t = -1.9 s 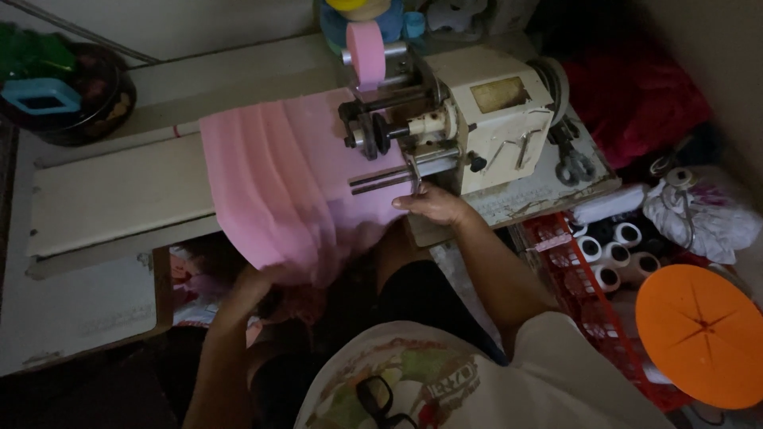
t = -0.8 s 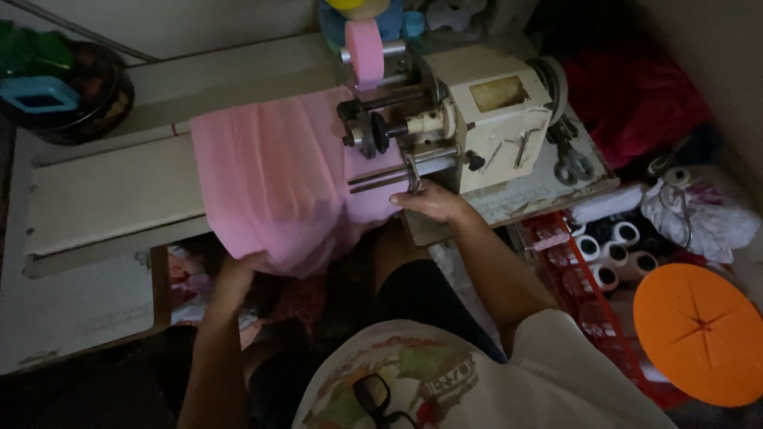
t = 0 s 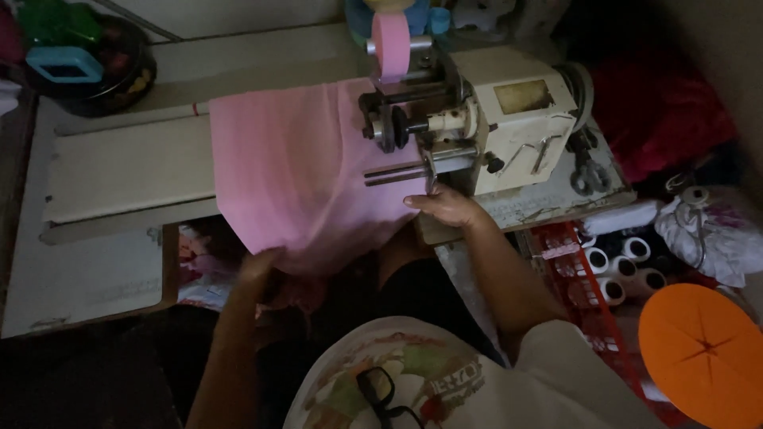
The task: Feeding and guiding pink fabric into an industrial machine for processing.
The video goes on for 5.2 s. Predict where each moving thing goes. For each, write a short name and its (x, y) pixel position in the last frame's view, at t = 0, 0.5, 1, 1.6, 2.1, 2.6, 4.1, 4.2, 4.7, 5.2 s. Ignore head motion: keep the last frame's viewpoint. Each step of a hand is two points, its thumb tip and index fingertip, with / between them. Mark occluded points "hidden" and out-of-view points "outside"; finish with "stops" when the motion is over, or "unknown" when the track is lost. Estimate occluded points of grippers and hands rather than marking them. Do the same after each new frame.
left hand: (287, 244)/(271, 245) (257, 233)/(253, 227) (288, 253)/(273, 247) (263, 241)/(248, 226) (312, 155)/(322, 138) (319, 159)/(322, 143) (260, 223)/(220, 217) (279, 229)/(262, 220) (358, 209)/(362, 210) (372, 177)/(394, 179)
right hand: (403, 198)/(401, 200) (409, 199)/(403, 193) (402, 201)/(400, 199) (406, 216)/(403, 204) (433, 151)/(431, 144) (420, 134)/(421, 137) (405, 194)/(415, 205) (408, 206)/(404, 205) (442, 187)/(466, 194) (475, 151)/(491, 157)

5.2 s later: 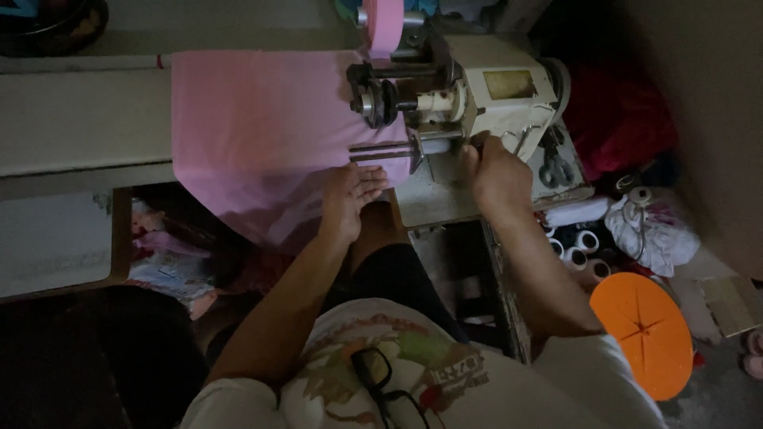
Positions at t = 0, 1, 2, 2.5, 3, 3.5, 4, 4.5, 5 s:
pink fabric sheet: (281, 141) (279, 137) (285, 153) (284, 147) (287, 152) (293, 148) (301, 152) (292, 157) (292, 155)
left hand: (356, 164)/(377, 168) (339, 185)/(346, 171) (265, 253)/(257, 243) (259, 218)/(250, 206) (281, 236)/(259, 224) (276, 199)/(255, 196) (298, 192)/(289, 186) (238, 315)/(246, 292) (249, 250)/(238, 246)
right hand: (467, 144)/(480, 152) (475, 131)/(484, 135) (386, 188)/(380, 180) (377, 190)/(379, 189) (387, 193)/(379, 190) (385, 191)/(378, 189) (383, 193)/(378, 195) (390, 192)/(374, 184) (383, 193)/(371, 188)

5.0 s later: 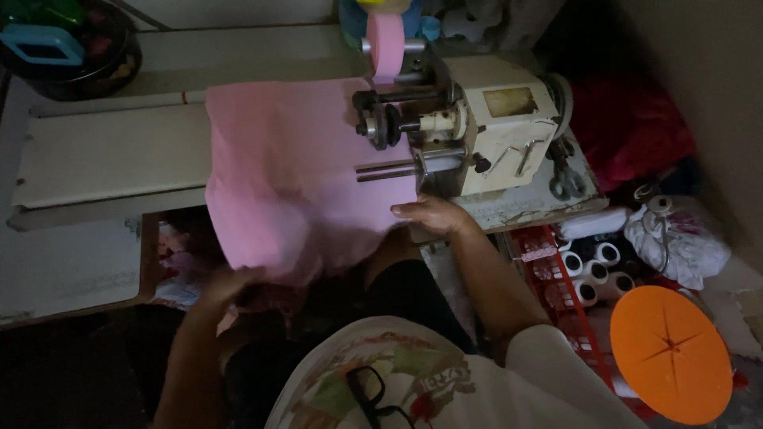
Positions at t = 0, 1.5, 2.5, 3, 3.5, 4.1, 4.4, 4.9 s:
left hand: (265, 267)/(256, 264) (239, 238)/(236, 234) (263, 254)/(257, 256) (290, 291)/(295, 292) (270, 250)/(259, 243) (260, 249)/(258, 243) (254, 259)/(249, 247) (286, 259)/(277, 261)
right hand: (389, 210)/(378, 205) (397, 202)/(385, 190) (401, 196)/(398, 197) (401, 207)/(405, 215) (402, 204)/(402, 205) (395, 202)/(390, 198) (398, 205)/(390, 199) (391, 202)/(390, 203)

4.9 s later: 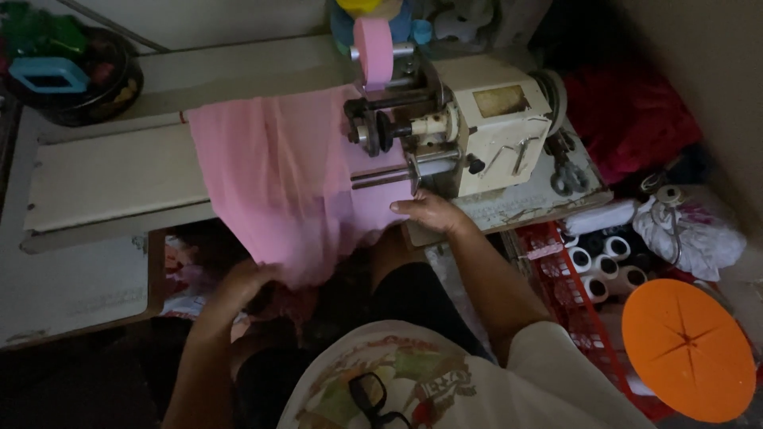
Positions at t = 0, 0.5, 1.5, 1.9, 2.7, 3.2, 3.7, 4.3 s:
left hand: (285, 268)/(278, 269) (243, 266)/(241, 261) (271, 256)/(253, 258) (280, 277)/(267, 278) (251, 252)/(248, 250) (261, 254)/(254, 254) (244, 271)/(239, 257) (273, 263)/(265, 263)
right hand: (384, 206)/(383, 207) (386, 208)/(389, 217) (394, 206)/(393, 204) (388, 208)/(384, 205) (392, 208)/(384, 204) (397, 207)/(385, 196) (401, 205)/(389, 192) (396, 206)/(386, 200)

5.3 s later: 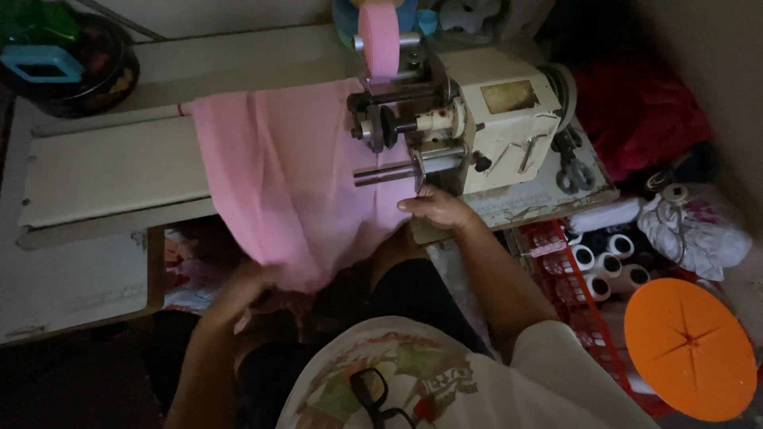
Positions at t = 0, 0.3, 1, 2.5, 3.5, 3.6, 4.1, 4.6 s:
pink fabric sheet: (298, 181) (297, 181) (293, 174) (290, 176) (287, 178) stops
left hand: (294, 269)/(286, 260) (275, 264)/(264, 243) (282, 243)/(277, 249) (237, 255)/(237, 249) (269, 260)/(258, 258) (257, 248)/(248, 245) (271, 262)/(263, 257) (260, 265)/(259, 255)

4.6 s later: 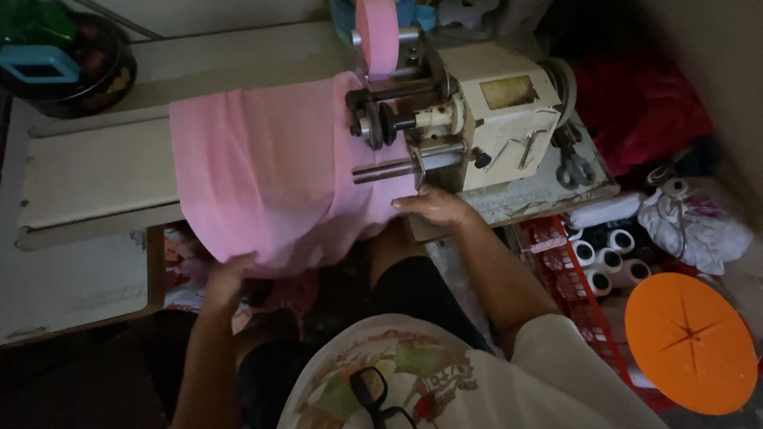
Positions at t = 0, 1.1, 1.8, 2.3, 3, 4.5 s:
pink fabric sheet: (278, 175) (289, 174) (297, 175) stops
left hand: (257, 263)/(256, 253) (267, 268)/(268, 264) (278, 259)/(278, 245) (299, 265)/(288, 248) (297, 268)/(290, 266) (270, 245)/(270, 249)

